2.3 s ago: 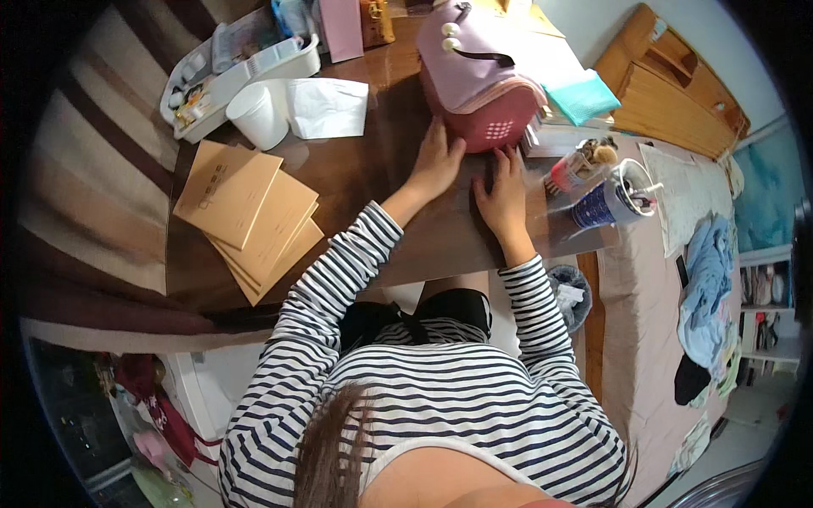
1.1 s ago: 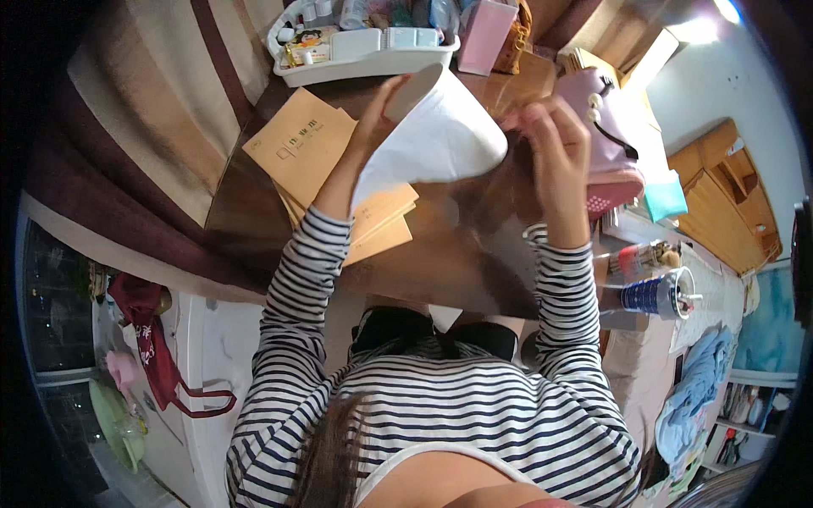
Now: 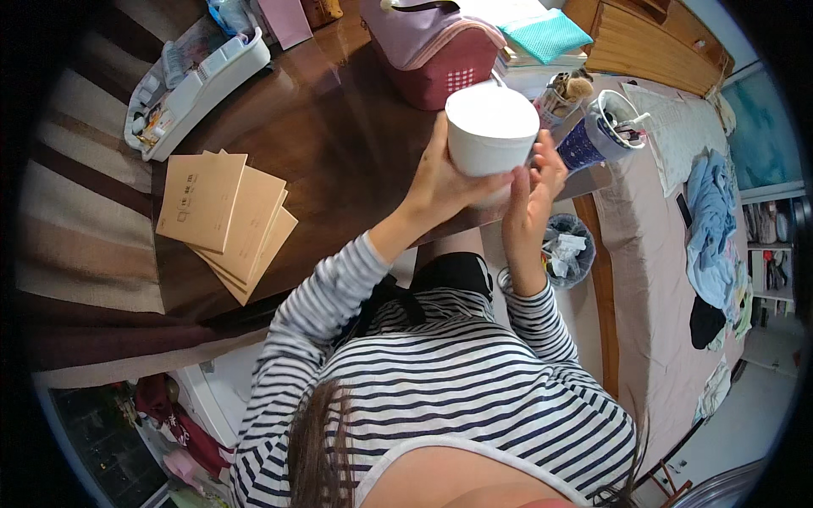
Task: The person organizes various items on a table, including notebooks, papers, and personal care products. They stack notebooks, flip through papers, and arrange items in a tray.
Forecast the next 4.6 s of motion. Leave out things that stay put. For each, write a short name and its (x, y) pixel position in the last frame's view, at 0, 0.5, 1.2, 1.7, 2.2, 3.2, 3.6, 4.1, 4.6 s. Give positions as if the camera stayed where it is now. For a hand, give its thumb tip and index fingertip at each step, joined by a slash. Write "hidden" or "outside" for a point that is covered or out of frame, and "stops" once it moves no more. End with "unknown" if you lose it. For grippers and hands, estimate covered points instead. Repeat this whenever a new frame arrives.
white toilet paper roll: (490, 131) (502, 116) stops
tan exercise notebook: (202, 201) (202, 201) (220, 196) (142, 302) (209, 229) (303, 163) (299, 166) (255, 194) (255, 194)
tan exercise notebook: (254, 218) (254, 218) (254, 259) hidden hidden (234, 223) (236, 221) (209, 193) (327, 149)
yellowish exercise notebook: (267, 235) (267, 235) (267, 235) (267, 235) (267, 235) (267, 235) (267, 235) (267, 235) (238, 222)
left hand: (510, 177)/(469, 107) (404, 164)/(370, 123) (206, 225)/(206, 220) (146, 344)/(136, 333) (204, 278)/(196, 266) (221, 257)/(188, 253) (242, 256)/(200, 256) (185, 235)/(179, 233) (263, 270)/(225, 248)
right hand: (514, 172)/(535, 142) (468, 187)/(478, 166) (260, 209)/(252, 188) (176, 294)/(161, 279) (231, 245)/(229, 224) (355, 131)/(358, 127) (357, 131)/(360, 125) (362, 119)/(359, 125) (358, 137)/(362, 126)

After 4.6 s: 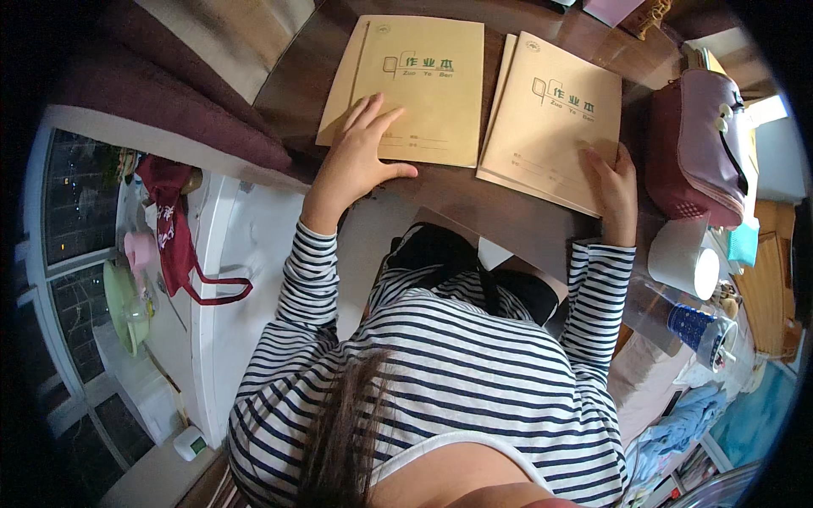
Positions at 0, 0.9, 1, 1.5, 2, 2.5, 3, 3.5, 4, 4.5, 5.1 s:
yellowish exercise notebook: (419, 91) (387, 94) (406, 87) (420, 90) (421, 69) (558, 129) (557, 128) (557, 128) hidden hidden hidden
tan exercise notebook: (344, 79) (344, 79) (344, 79) (344, 79) (344, 79) (386, 85) (393, 84) (422, 75) (563, 126) (588, 95) (445, 69)
left hand: (412, 159)/(393, 105) (310, 117)/(328, 118) (326, 114)/(341, 115) (387, 117)/(352, 92) (369, 69)/(360, 58) (420, 144)/(396, 79) (378, 136)/(353, 99) (379, 81)/(364, 67) (515, 134)/(494, 76) (520, 112)/(508, 90) (404, 88)/(385, 38)
right hand: (591, 148)/(595, 140) (593, 146)/(600, 140) (594, 147)/(600, 140) (593, 147)/(599, 139) (596, 147)/(599, 139) (610, 147)/(601, 139) (600, 147)/(601, 139) (595, 145)/(596, 135) (598, 135)/(592, 128) (582, 140)/(581, 127) (486, 113)/(520, 97)

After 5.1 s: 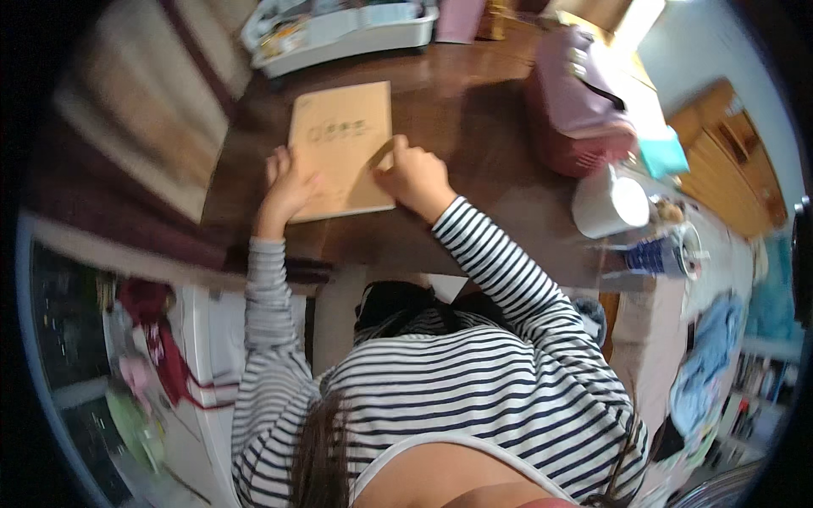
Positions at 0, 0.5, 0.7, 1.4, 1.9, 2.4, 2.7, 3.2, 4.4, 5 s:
tan exercise notebook: (340, 149) (347, 132) (347, 132) (347, 132) (347, 132) (347, 132) (347, 132) (347, 132) hidden hidden
tan exercise notebook: hidden (686, 141) (686, 141) (686, 141) (686, 141) (660, 141) (736, 141) (446, 153) (356, 151) (350, 149)
teal mesh pouch: (662, 155) (662, 155) (662, 145) (488, 62) (509, 121) stops
left hand: (317, 175)/(290, 138) (656, 180)/(663, 157) (643, 168)/(645, 133) (499, 80)/(465, 52) (665, 97)/(658, 91) (637, 136)/(636, 126) (674, 93)/(660, 83) (355, 168)/(352, 149) (356, 213)/(317, 162) (353, 211)/(318, 166)
right hand: (383, 172)/(406, 146) (718, 310)/(729, 297) (684, 285)/(692, 273) (602, 237)/(602, 228) (748, 214)/(732, 201) (677, 164)/(679, 171) (765, 170)/(759, 164) (511, 203)/(504, 180) (393, 196)/(408, 163) (380, 211)/(372, 163)

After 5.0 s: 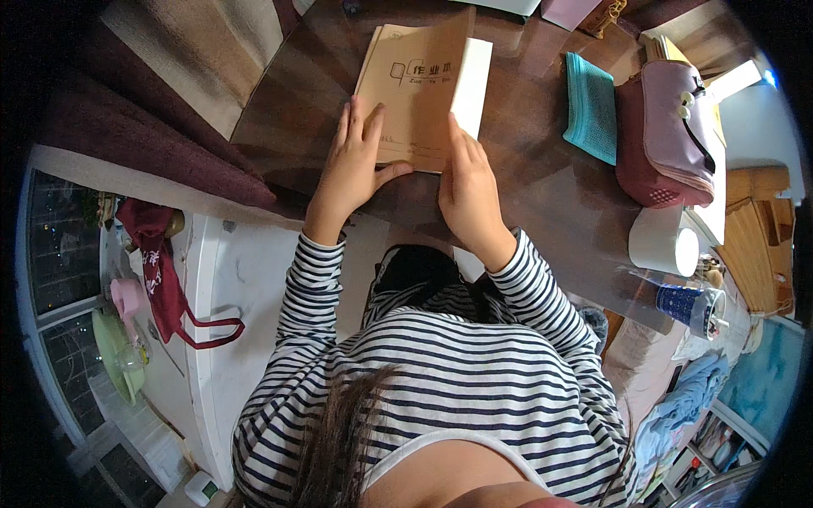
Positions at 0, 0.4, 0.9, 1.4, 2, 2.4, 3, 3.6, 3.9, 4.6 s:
stack of textbooks: (715, 197) (715, 197) (715, 197) (705, 182) (704, 187) (744, 219) (749, 343) (610, 185) (599, 201) (574, 210)
left hand: (409, 164)/(381, 105) (428, 143)/(397, 80) (740, 213)/(739, 194) (694, 165)/(684, 163) (694, 159)/(686, 154) (755, 212)/(745, 179) (766, 299)/(762, 248) (522, 202)/(503, 134) (513, 219)/(488, 151) (573, 236)/(551, 173)
right hand: (444, 174)/(452, 120) (466, 182)/(496, 140) (746, 393)/(752, 373) (712, 213)/(702, 211) (711, 211)/(702, 209) (744, 231)/(732, 218) (783, 325)/(772, 288) (627, 225)/(634, 198) (585, 243)/(606, 211) (596, 227)/(559, 208)

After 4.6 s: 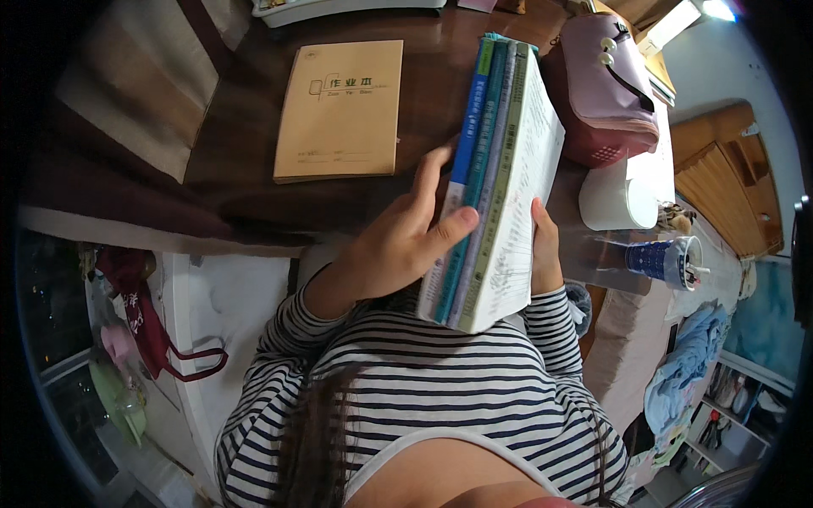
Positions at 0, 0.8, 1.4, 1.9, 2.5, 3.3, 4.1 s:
stack of textbooks: (495, 184) (520, 187) (517, 191) (518, 193) (517, 190) (364, 88) (351, 99)
left hand: (477, 208)/(455, 151) (492, 231)/(497, 137) (499, 251)/(492, 141) (502, 257)/(492, 148) (494, 237)/(489, 152) (259, 98)/(274, 95) (322, 60)/(326, 68)
right hand: (534, 198)/(494, 187) (544, 194)/(508, 184) (541, 197)/(505, 187) (538, 201)/(502, 190) (541, 203)/(503, 192) (407, 61)/(399, 75) (386, 96)/(398, 79)

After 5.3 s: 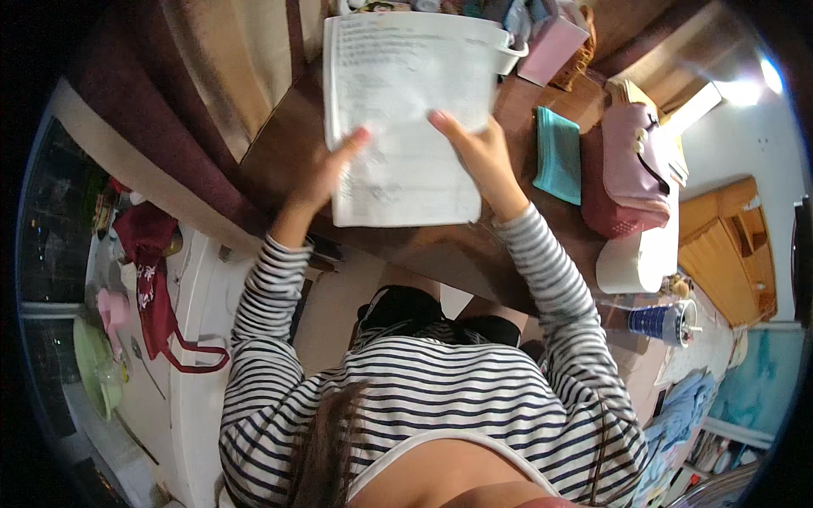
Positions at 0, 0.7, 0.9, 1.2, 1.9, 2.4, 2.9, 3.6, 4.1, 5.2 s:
stack of textbooks: (409, 121) (372, 126) stops
stack of white printed papers: (668, 235) (668, 235) (668, 235) (676, 236) (664, 219) (662, 219) (727, 252) (577, 180) (394, 163) (398, 173)
left hand: (362, 133)/(368, 121) (536, 186)/(546, 123) (667, 267)/(679, 248) (653, 238)/(659, 231) (631, 240)/(626, 233) (643, 235)/(642, 232) (684, 179)/(688, 169) (519, 173)/(504, 131) (349, 148)/(349, 122) (309, 246)/(301, 247)
right hand: (434, 124)/(443, 114) (560, 253)/(574, 250) (706, 395)/(697, 385) (689, 303)/(675, 299) (681, 260)/(667, 250) (657, 252)/(653, 251) (735, 298)/(734, 289) (620, 317)/(629, 254) (470, 199)/(463, 187) (463, 185)/(462, 168)

